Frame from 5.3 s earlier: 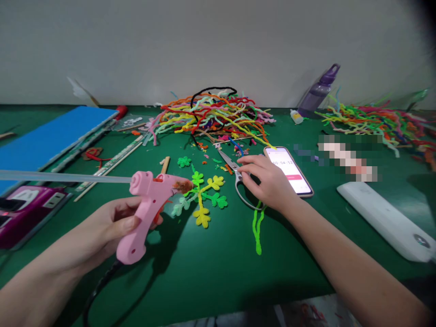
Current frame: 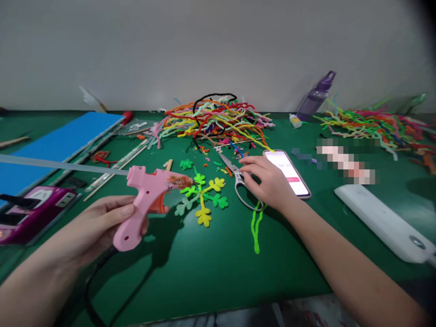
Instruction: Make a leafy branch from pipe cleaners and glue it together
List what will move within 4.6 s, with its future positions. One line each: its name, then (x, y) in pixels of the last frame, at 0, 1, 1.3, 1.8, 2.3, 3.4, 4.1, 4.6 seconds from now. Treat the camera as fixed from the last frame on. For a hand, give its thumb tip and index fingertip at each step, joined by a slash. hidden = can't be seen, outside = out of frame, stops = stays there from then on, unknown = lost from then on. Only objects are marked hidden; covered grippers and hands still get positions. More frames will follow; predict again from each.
pink hot glue gun: hidden (159, 159) (156, 156) (160, 157) (159, 155) (144, 153) stops
right hand: (246, 174)/(239, 173) (253, 170)/(245, 168) (252, 170)/(244, 169) (252, 171)/(244, 170) (251, 170)/(245, 169) (186, 158)/(184, 156) (175, 158)/(176, 159) (177, 155)/(178, 157)

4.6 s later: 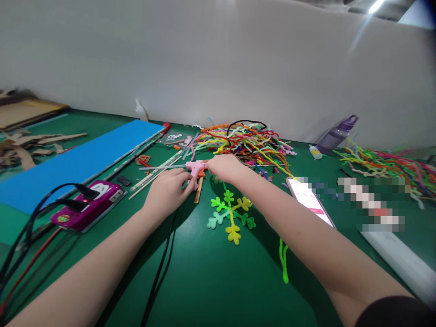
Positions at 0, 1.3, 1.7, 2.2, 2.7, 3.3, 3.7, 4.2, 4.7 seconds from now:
small green pipe cleaner flower: (217, 178) (227, 166) (251, 157) (255, 175) (242, 208) (237, 220) (249, 218) (240, 229) (243, 228)
left hand: (197, 180)/(193, 186) (198, 182)/(195, 188) (200, 182)/(197, 187) (200, 184)/(196, 188) (219, 220)/(226, 212) (223, 232)/(231, 235) (229, 254)/(220, 257) (233, 247)/(242, 226) (229, 253)/(241, 230)
right hand: (215, 171)/(213, 172) (231, 164)/(232, 164) (260, 154)/(259, 154) (265, 179)/(264, 176) (257, 217)/(254, 212) (259, 237)/(250, 231) (275, 232)/(263, 230) (266, 239)/(250, 233) (266, 238)/(255, 235)

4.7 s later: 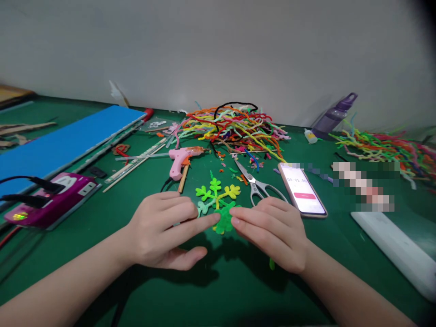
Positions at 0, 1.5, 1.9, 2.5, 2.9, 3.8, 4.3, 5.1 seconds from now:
small green pipe cleaner flower: (224, 218) (214, 216) (212, 218) (213, 219) (213, 209) (216, 194) stops
left hand: (203, 247)/(218, 220) (209, 211)/(210, 220) (208, 213)/(204, 223) (212, 214)/(210, 222) (211, 207)/(208, 212) (195, 197)/(198, 195) (197, 200)/(198, 199) (207, 219)/(213, 207)
right hand: (244, 229)/(233, 226) (219, 223)/(221, 220) (219, 226)/(218, 216) (217, 221)/(218, 219) (225, 217)/(219, 213) (225, 198)/(223, 200) (224, 199)/(222, 203) (233, 199)/(220, 200)

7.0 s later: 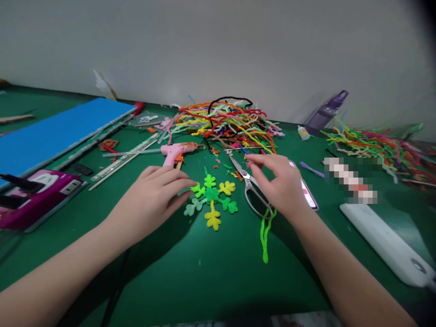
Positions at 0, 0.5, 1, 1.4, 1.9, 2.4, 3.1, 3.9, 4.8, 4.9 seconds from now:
flat wooden craft stick: (178, 167) (178, 167) (178, 167) (178, 167) (174, 176) (179, 187) (189, 184) (212, 194) stops
left hand: (191, 195)/(195, 188) (146, 161)/(142, 190) (167, 169)/(158, 177) (174, 187)/(174, 187) (181, 192)/(168, 199) (178, 196)/(171, 197) (179, 197)/(170, 203) (191, 197)/(189, 193) (197, 197)/(194, 196) (197, 197)/(193, 197)
right hand: (255, 167)/(246, 160) (275, 159)/(273, 162) (232, 188)/(230, 190) (246, 183)/(242, 185) (247, 184)/(244, 186) (245, 185)/(242, 188) (243, 187)/(240, 190) (230, 195)/(223, 193) stops

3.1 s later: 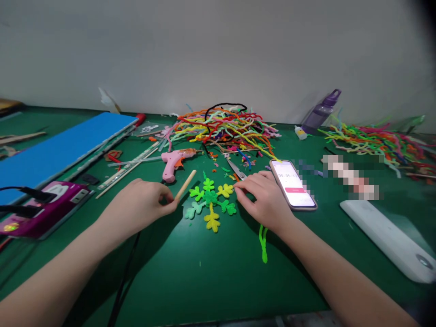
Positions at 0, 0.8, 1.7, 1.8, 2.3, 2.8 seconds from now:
flat wooden craft stick: (185, 187) (203, 195) (207, 196) (207, 196) (208, 195) (208, 199)
left hand: (179, 201)/(170, 207) (189, 200)/(187, 197) (195, 200)/(192, 200) (195, 201)/(192, 200) (196, 201)/(194, 198) (197, 204)/(195, 203)
right hand: (238, 188)/(236, 191) (226, 197)/(219, 195) (224, 195)/(219, 196) (224, 195)/(219, 197) (227, 194)/(221, 195) (226, 198)/(222, 200)

